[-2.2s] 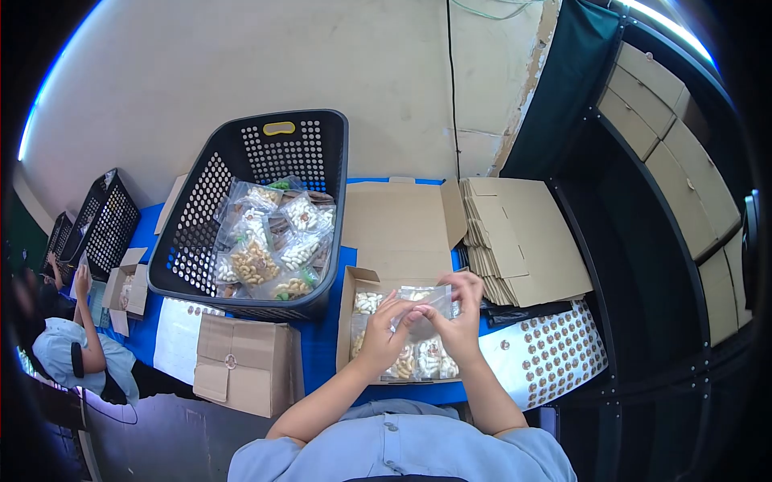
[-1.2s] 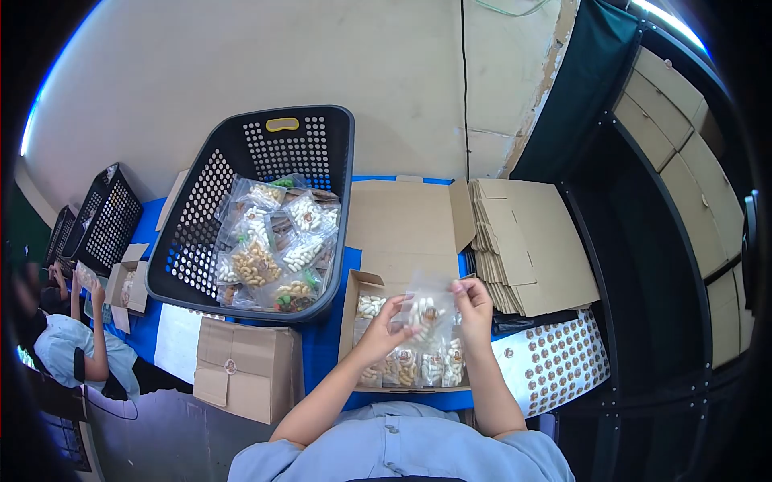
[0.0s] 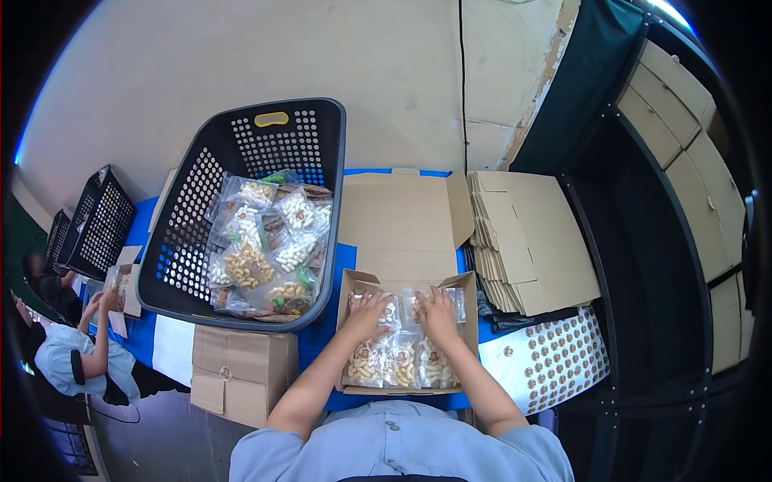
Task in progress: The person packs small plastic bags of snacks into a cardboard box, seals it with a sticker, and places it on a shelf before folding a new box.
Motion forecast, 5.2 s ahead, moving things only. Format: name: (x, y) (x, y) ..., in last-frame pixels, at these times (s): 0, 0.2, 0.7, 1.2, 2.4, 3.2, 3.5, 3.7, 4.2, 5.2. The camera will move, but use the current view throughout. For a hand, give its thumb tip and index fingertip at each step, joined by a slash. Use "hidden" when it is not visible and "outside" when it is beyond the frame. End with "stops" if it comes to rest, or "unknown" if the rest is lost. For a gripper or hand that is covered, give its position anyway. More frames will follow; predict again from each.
clear bag of white snacks: (296, 208) (296, 208) (296, 208) (296, 208) (287, 210) (407, 261) (419, 327) (411, 345) (405, 373) (431, 333)
left hand: (390, 330)/(391, 293) (388, 335)/(398, 295) (397, 335)/(399, 294) (445, 292)/(471, 259) (263, 235)/(255, 235) (399, 289)/(391, 244) (411, 335)/(412, 314) (409, 349)/(408, 332) (402, 342)/(410, 340) (398, 342)/(399, 315)
right hand: (418, 307)/(421, 292) (420, 312)/(421, 296) (421, 312)/(426, 291) (379, 233)/(393, 192) (318, 252)/(311, 232) (429, 294)/(484, 206) (429, 335)/(427, 330) (419, 345)/(417, 338) (429, 349)/(416, 350) (449, 329)/(438, 323)

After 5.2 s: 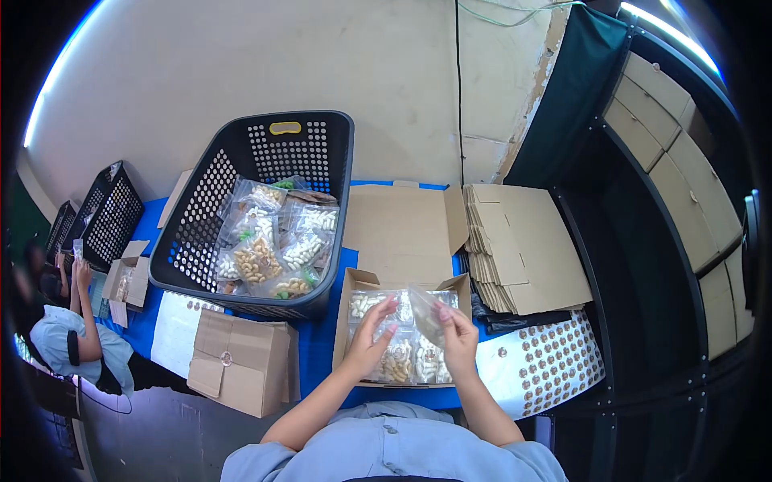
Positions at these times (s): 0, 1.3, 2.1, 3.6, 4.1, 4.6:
clear bag of white snacks: (427, 318) (415, 345) (418, 328) (398, 332) stops
left hand: (396, 323)/(397, 300) (419, 356)/(413, 323) (397, 339)/(386, 314) (358, 279)/(348, 263) (349, 281)/(353, 279) (356, 261)/(347, 259)
right hand: (443, 312)/(434, 308) (430, 312)/(426, 313) (446, 315)/(446, 306) (478, 283)/(479, 278) (460, 266)/(447, 273) (465, 257)/(457, 262)

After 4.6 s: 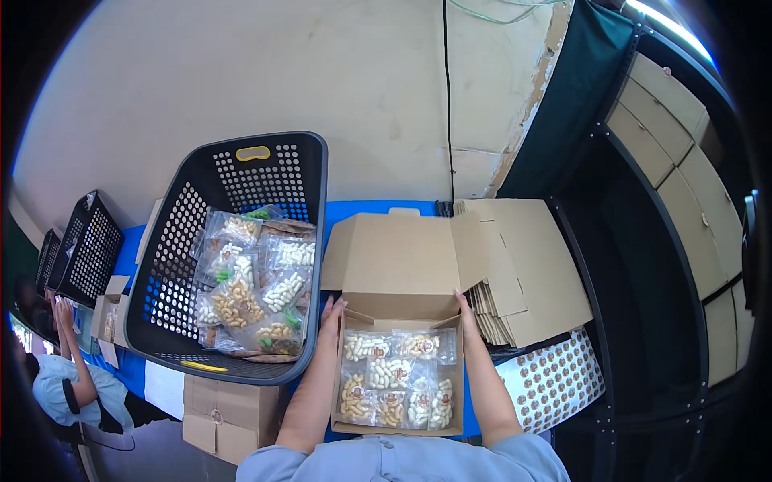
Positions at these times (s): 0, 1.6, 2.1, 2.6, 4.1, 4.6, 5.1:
cardboard box with hinged lid: (398, 355) (403, 376) (407, 380) (403, 384) (393, 339) stops
left hand: (341, 299)/(332, 293) (359, 346)/(352, 330) (323, 396)/(334, 384) (355, 423)/(332, 389) (335, 375)/(328, 354) stops
right hand: (458, 291)/(450, 293) (457, 376)/(465, 350) (486, 389)/(472, 384) (460, 409)/(464, 382) (404, 398)/(395, 372) stops

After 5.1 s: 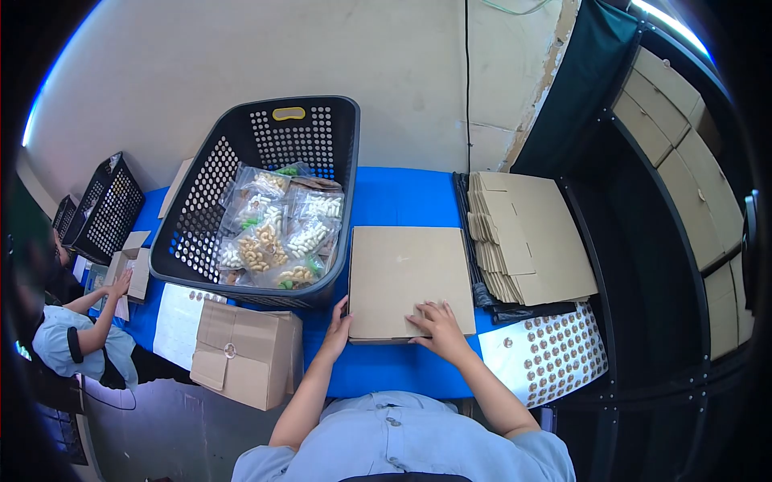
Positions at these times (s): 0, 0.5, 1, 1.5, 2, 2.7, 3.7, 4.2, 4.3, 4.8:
round logo sticker: hidden hidden hidden hidden (529, 365) (536, 370) (426, 337) (423, 343) (417, 342) (413, 338)
right hand: (415, 342)/(409, 317) (407, 342)/(408, 313) (505, 333)/(505, 327) (536, 345)/(535, 342) (526, 367)/(528, 364) (532, 366)/(534, 364) (431, 349)/(434, 339) (427, 342)/(436, 341) (420, 341)/(437, 343) (415, 337)/(433, 342)

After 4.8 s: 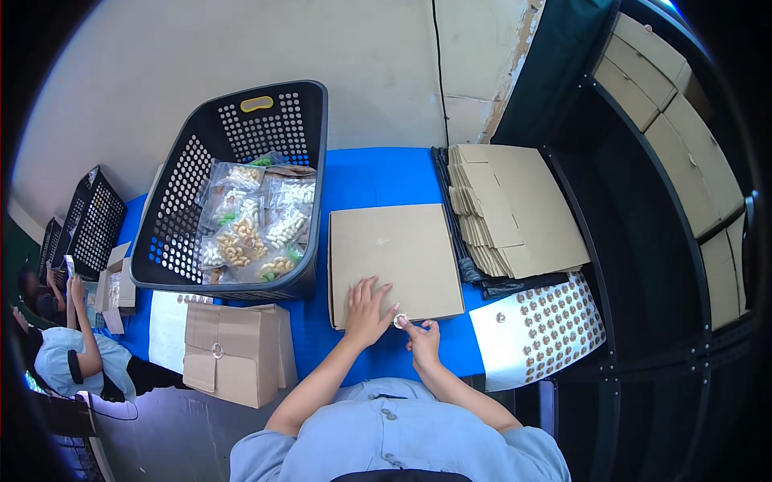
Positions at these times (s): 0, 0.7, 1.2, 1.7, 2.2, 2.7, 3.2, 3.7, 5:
right hand: (402, 319)/(421, 323) (402, 327)/(400, 330) (402, 329)/(401, 331) (416, 328)/(413, 334) (402, 322)/(404, 338) (407, 316)/(408, 338) (397, 315)/(397, 340) (396, 322)/(402, 346) (392, 319)/(393, 347)

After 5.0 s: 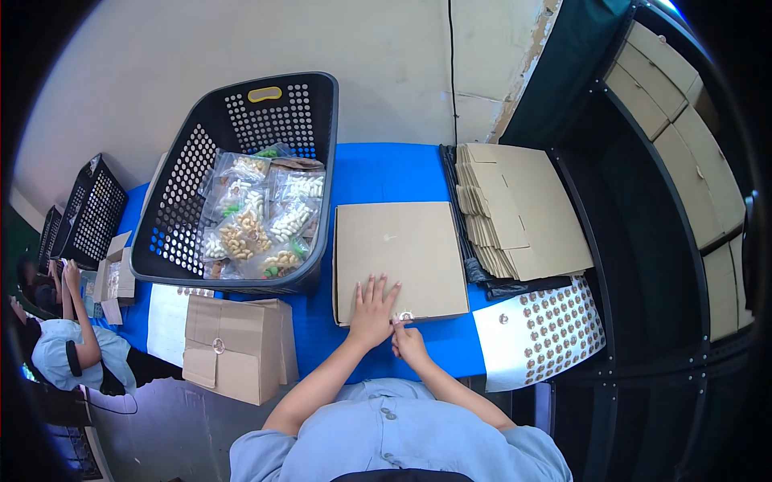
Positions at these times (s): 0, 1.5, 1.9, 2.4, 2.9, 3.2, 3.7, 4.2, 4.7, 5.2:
cardboard box with hinged lid: (399, 263) (399, 263) (399, 263) (399, 263) (399, 263) (399, 263) (409, 259) (591, 182) hidden (734, 174)
left hand: (401, 319)/(398, 283) (411, 322)/(398, 284) (410, 320)/(399, 285) (407, 322)/(401, 285) (402, 319)/(400, 287) (401, 323)/(393, 288) (354, 303)/(339, 283) (483, 287)/(432, 160) (688, 149)/(669, 79) (694, 108)/(676, 77)
right hand: (397, 317)/(397, 345) (421, 317)/(428, 333) (415, 318)/(422, 333) (416, 316)/(421, 340) (404, 314)/(403, 342) (434, 311)/(422, 342) (468, 297)/(471, 291) (566, 312)/(641, 303) unknown

